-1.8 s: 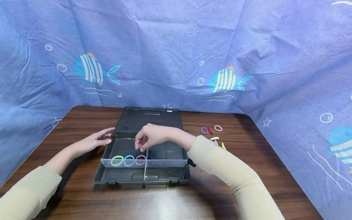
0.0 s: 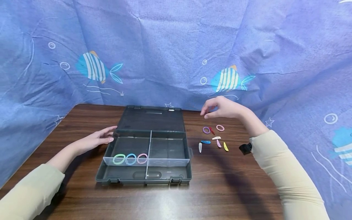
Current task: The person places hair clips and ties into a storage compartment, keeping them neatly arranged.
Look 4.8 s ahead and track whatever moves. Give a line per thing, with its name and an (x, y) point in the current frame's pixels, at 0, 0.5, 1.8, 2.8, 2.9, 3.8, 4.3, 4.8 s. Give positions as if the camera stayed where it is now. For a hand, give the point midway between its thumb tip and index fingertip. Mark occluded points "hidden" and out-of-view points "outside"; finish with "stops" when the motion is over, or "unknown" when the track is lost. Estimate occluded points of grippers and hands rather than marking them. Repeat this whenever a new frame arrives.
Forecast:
light pink hair tie: (221, 128) (221, 128) (221, 128) (220, 128) (220, 128) (221, 129) (219, 126) (218, 121)
right hand: (204, 117) (216, 113) (226, 121) (222, 128) (223, 128) (222, 127) (221, 124) (219, 119)

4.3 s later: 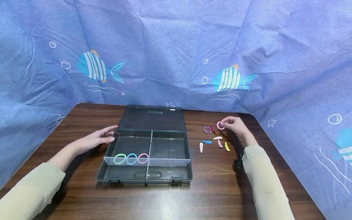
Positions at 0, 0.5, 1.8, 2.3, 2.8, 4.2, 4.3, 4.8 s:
light pink hair tie: (221, 126) (219, 121) (208, 109) (196, 104) (179, 102) (136, 118) (134, 119) (126, 128)
right hand: (223, 124) (221, 119) (209, 106) (196, 101) (179, 99) (137, 114) (134, 116) (126, 125)

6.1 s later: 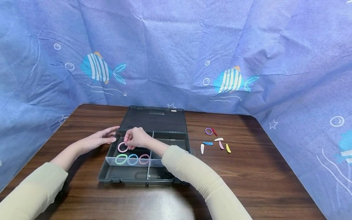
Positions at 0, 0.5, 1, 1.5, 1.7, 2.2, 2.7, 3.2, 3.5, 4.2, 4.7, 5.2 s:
right hand: (124, 145) (124, 147) (126, 145) (135, 146) (139, 145) (154, 141) (172, 136) (189, 127) (197, 124) (206, 126) (209, 129) (208, 131)

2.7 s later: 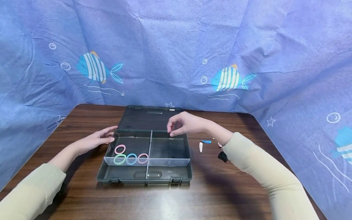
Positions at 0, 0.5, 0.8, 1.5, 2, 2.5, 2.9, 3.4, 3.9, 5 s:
purple hair tie: (207, 130) (207, 130) (207, 130) (207, 130) (207, 130) (206, 129) (206, 131) (205, 133) (203, 132) (195, 120)
right hand: (170, 135) (187, 126) (195, 123) (204, 124) (207, 127) (206, 129) (205, 130) (206, 131) (203, 130) (196, 118)

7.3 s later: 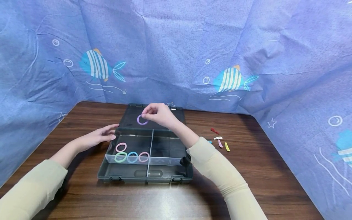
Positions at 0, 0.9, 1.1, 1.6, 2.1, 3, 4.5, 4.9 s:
purple hair tie: (142, 120) (131, 140) (132, 142) (133, 143) (132, 146) stops
right hand: (141, 116) (129, 137) (129, 139) (130, 140) (130, 142) (133, 140) (174, 126) (188, 129)

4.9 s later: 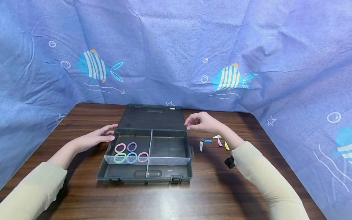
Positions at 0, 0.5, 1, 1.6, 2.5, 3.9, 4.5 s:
white snap hair clip: (201, 146) (201, 146) (201, 146) (201, 146) (201, 147) (187, 140) (173, 145)
right hand: (186, 128) (197, 137) (199, 143) (200, 146) (202, 147) (188, 140) (174, 145)

